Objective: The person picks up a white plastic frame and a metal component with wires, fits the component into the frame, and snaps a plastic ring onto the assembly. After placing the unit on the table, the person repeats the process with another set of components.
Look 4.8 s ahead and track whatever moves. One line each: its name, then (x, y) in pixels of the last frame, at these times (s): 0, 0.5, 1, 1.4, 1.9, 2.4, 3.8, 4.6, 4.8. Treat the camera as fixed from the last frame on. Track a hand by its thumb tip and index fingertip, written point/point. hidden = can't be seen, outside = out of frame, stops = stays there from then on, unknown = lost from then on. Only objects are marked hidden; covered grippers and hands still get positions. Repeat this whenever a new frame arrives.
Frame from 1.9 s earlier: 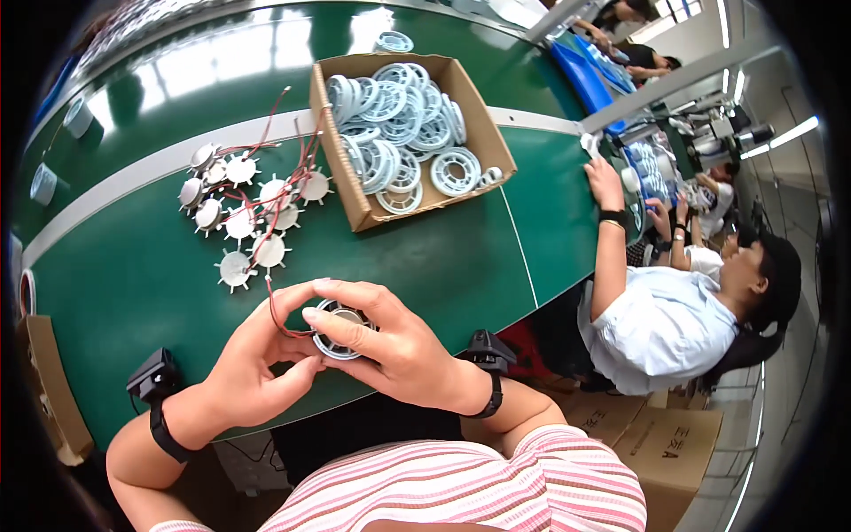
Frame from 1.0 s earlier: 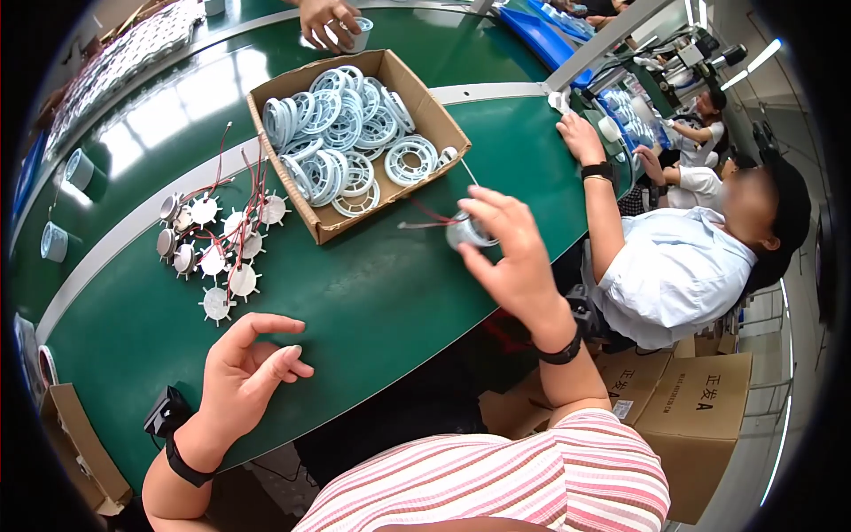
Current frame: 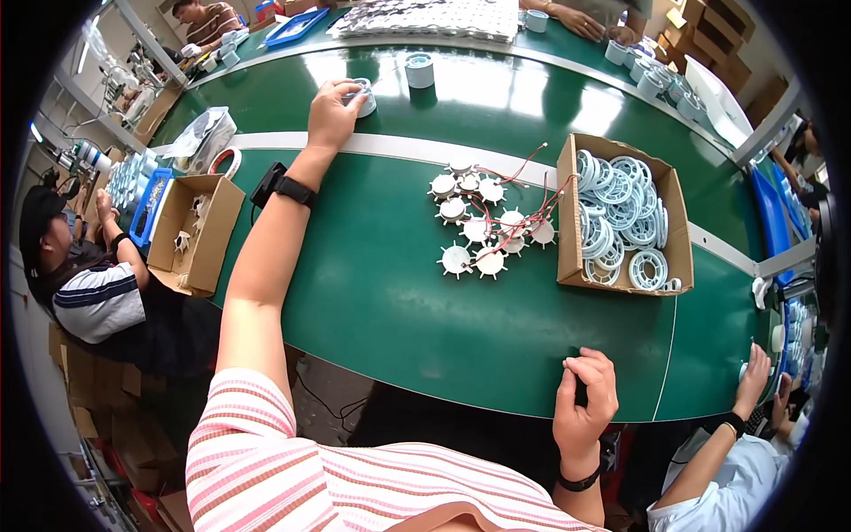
pale blue round plastic housing: (359, 97) (499, 347) (510, 380) (509, 380) (517, 379) (516, 371) (516, 371) (519, 372) (516, 347)
spoked metal disc with wires: (456, 259) (456, 259) (456, 259) (456, 259) (456, 259) (465, 266) (523, 380) (695, 327) (721, 282)
left hand: (361, 96)/(355, 85) (455, 365)/(482, 353) (468, 396)/(494, 392) (456, 379)/(465, 379) (462, 331)/(458, 317) (464, 260)/(456, 256) (481, 365)/(489, 360) (482, 396)/(532, 345) (482, 378)/(520, 321)
right hand: (569, 368)/(571, 362) (514, 394)/(545, 346) (485, 393)/(506, 340) (482, 396)/(488, 361) (482, 384)/(496, 377) (469, 381)/(497, 357) (523, 402)/(527, 375) (706, 345)/(691, 321) (734, 294)/(722, 283)

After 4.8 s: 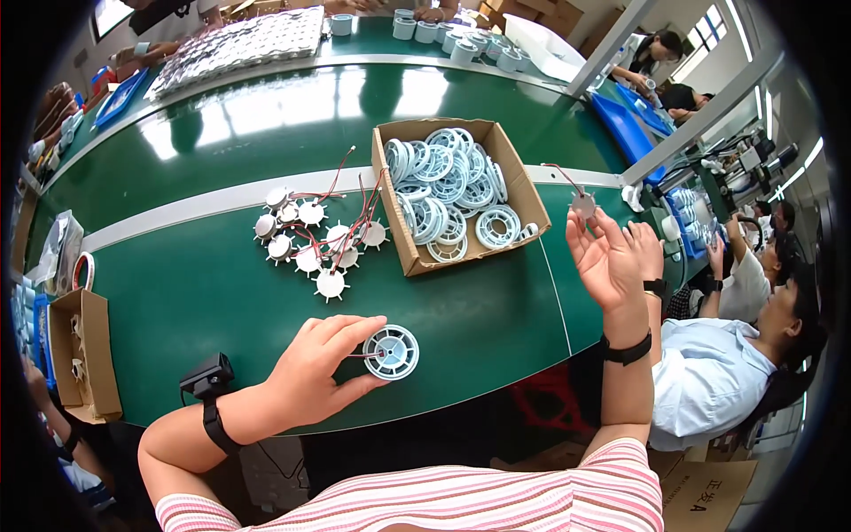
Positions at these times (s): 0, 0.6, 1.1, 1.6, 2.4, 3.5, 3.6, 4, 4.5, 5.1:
spoked metal disc with wires: (330, 283) (330, 283) (330, 283) (352, 301) (402, 337) (394, 345) (397, 345) (398, 350) (394, 353) (400, 346)
left hand: (379, 390)/(385, 325) (378, 387)/(374, 318) (299, 259)/(293, 261) (344, 264)/(343, 257) (371, 329)/(372, 323) (357, 353)/(357, 348) (358, 353)/(358, 348) (370, 366)/(380, 340) (389, 384)/(400, 320) (384, 384)/(390, 319)
right hand: (603, 212)/(586, 206) (597, 58)/(572, 59) (573, 164)/(549, 166) (402, 374)/(398, 342) (403, 366)/(423, 331) (416, 364)/(400, 340) (418, 363)/(402, 339) (419, 366)/(405, 344) (425, 373)/(406, 348) (405, 382)/(400, 344)

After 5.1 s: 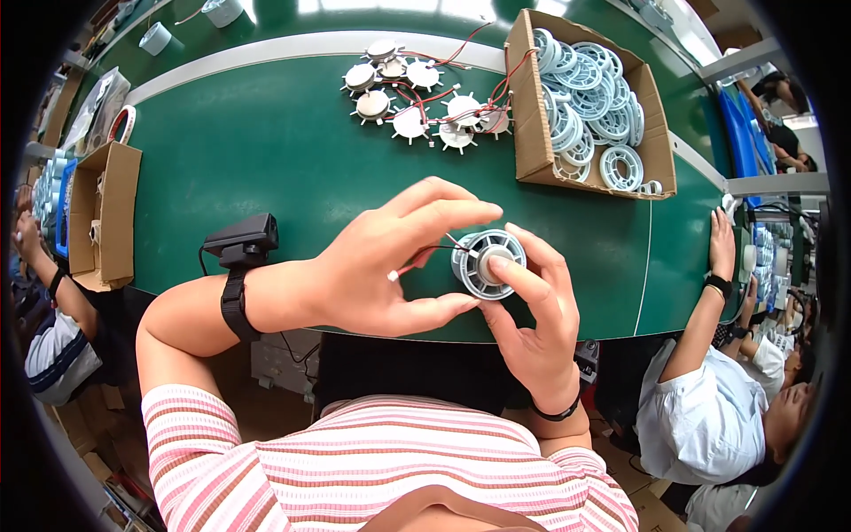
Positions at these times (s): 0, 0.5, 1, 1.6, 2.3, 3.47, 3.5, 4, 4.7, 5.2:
pale blue round plastic housing: (489, 263) (547, 265) (704, 242) hidden hidden hidden hidden hidden hidden hidden
pale blue round plastic housing: (222, 9) (222, 9) outside (490, 142) (476, 272) (486, 286) (486, 285) (484, 292) stops
spoked metal disc with wires: (495, 263) (560, 269) (711, 243) hidden hidden hidden hidden hidden hidden hidden
spoked metal disc with wires: (372, 104) (372, 104) (372, 104) (372, 104) (372, 104) (414, 113) (415, 117) (497, 271) (498, 276) (505, 290)
left hand: (458, 302)/(494, 228) (445, 295)/(464, 247) outside (450, 160)/(483, 84) (435, 303)/(423, 289) (389, 103)/(382, 82) (390, 105)/(382, 85) (450, 240)/(482, 191) (458, 273)/(470, 263) (449, 283)/(460, 274)
right hand: (473, 303)/(493, 260) (542, 286)/(557, 241) (660, 248)/(689, 231) (550, 309)/(578, 275) (465, 294)/(459, 242) (454, 298)/(462, 274) (452, 299)/(463, 271) (500, 288)/(522, 232) (483, 314)/(517, 277) (506, 315)/(513, 291)

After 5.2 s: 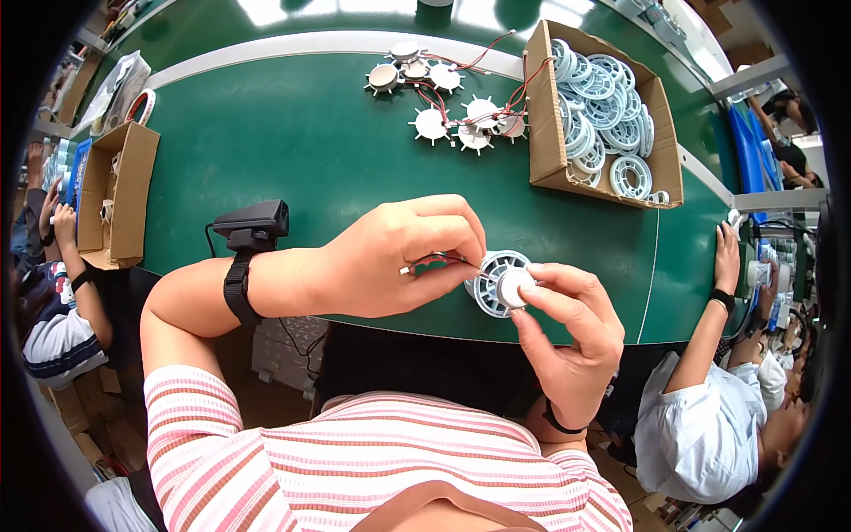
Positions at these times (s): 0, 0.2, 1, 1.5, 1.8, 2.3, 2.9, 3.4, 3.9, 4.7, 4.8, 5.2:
pale blue round plastic housing: (501, 283) (501, 283) (499, 293) (505, 293) (511, 268) (510, 271) (698, 237) hidden hidden hidden hidden hidden
pale blue round plastic housing: outside outside outside outside outside outside outside (638, 53) (680, 92) (504, 263) (507, 268) (505, 277)
spoked metal disc with wires: (516, 287) (511, 291) (502, 294) (504, 297) (508, 266) (516, 272) (704, 239) hidden hidden hidden hidden hidden
left hand: (462, 278)/(473, 269) (457, 281)/(457, 276) (454, 286)/(448, 289) (454, 283)/(453, 286) (449, 287)/(481, 271) (459, 272)/(504, 220) (465, 245)/(488, 224) (456, 252)/(474, 244) (457, 244)/(480, 234) (461, 259)/(463, 250) (459, 249)/(454, 244) (461, 183)/(453, 173)
right hand: (515, 313)/(524, 289) (510, 317)/(516, 291) (508, 321)/(510, 301) (484, 315)/(493, 298) (520, 288)/(521, 258) (504, 290)/(516, 246) (693, 218)/(710, 202) (619, 52)/(629, 45) (669, 119)/(681, 56) (476, 282)/(482, 235) (476, 281)/(483, 246) (472, 281)/(482, 268)

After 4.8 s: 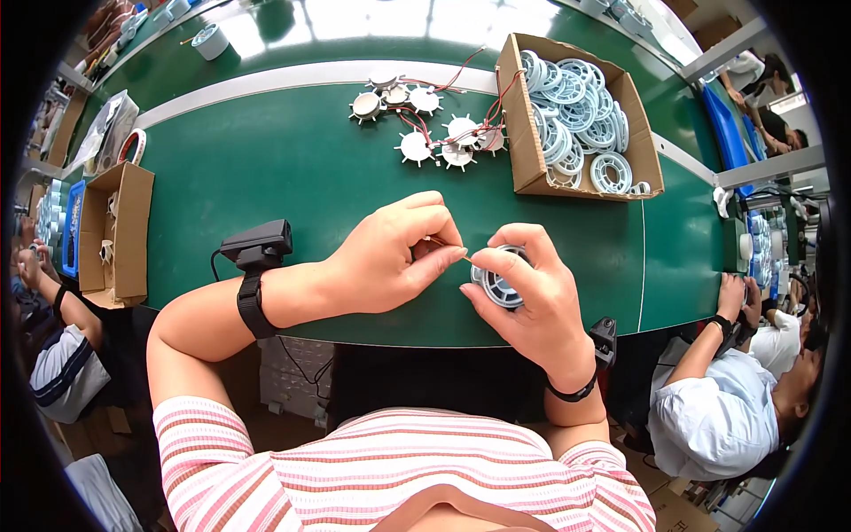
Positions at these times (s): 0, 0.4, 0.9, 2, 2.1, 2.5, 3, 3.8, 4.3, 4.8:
pale blue round plastic housing: (503, 277) (502, 285) (503, 283) (505, 285) (505, 285) (505, 285) (505, 286) (507, 285) (517, 301) (643, 224)
spoked metal disc with wires: (461, 130) (461, 130) (452, 127) (528, 277) (523, 285) (518, 287) (512, 287) (509, 285) (521, 306) (655, 222)
left hand: (455, 263)/(450, 259) (450, 200)/(441, 191) (432, 132)/(421, 126) (483, 256)/(488, 244) (480, 270)/(485, 262) (466, 284)/(467, 274) (468, 288)/(463, 280) (467, 290)/(459, 283) (468, 294)/(472, 289) (469, 289)/(483, 282)
right hand: (475, 292)/(477, 257) (471, 293)/(478, 279) (471, 289)/(478, 277) (513, 308)/(543, 269) (519, 310)/(540, 278) (517, 312)/(528, 285) (514, 313)/(517, 287) (486, 317)/(498, 285) (500, 320)/(507, 308) (631, 252)/(652, 230)

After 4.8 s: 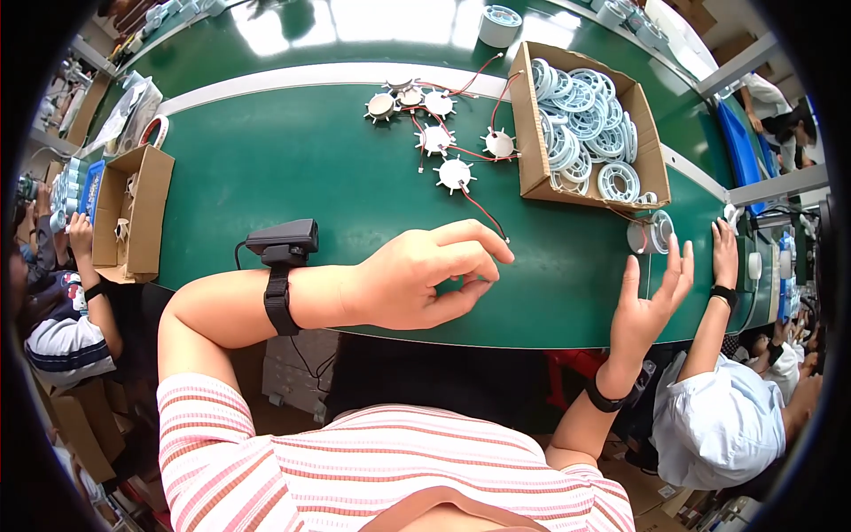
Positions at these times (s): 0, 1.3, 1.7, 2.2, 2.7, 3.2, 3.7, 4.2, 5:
pale blue round plastic housing: (649, 234) (674, 228) (674, 228) (674, 228) (674, 228) hidden hidden hidden hidden
pale blue round plastic housing: (500, 25) (494, 12) (501, 254) (497, 293) (497, 300) (486, 289) (486, 289) (489, 287) (496, 293)
spoked metal disc with wires: (661, 233) (683, 223) (683, 223) (683, 223) hidden hidden hidden hidden hidden
spoked metal disc with wires: (455, 174) (455, 174) (455, 174) (455, 174) (462, 173) (488, 228) (513, 270) (497, 287) (502, 293)
left hand: (472, 286)/(486, 280) outside (454, 219)/(464, 202) (467, 247)/(469, 242) (467, 183)/(461, 174) (460, 197)/(469, 191) (475, 253)/(480, 245) (469, 263)/(465, 262) (471, 286)/(479, 277)
right hand: (636, 262)/(657, 240) (504, 296)/(506, 289) (481, 303)/(532, 251) (461, 299)/(506, 230) (467, 290)/(473, 262) (460, 296)/(501, 267) (498, 299)/(531, 262) (496, 316)/(504, 283) (503, 318)/(507, 289)

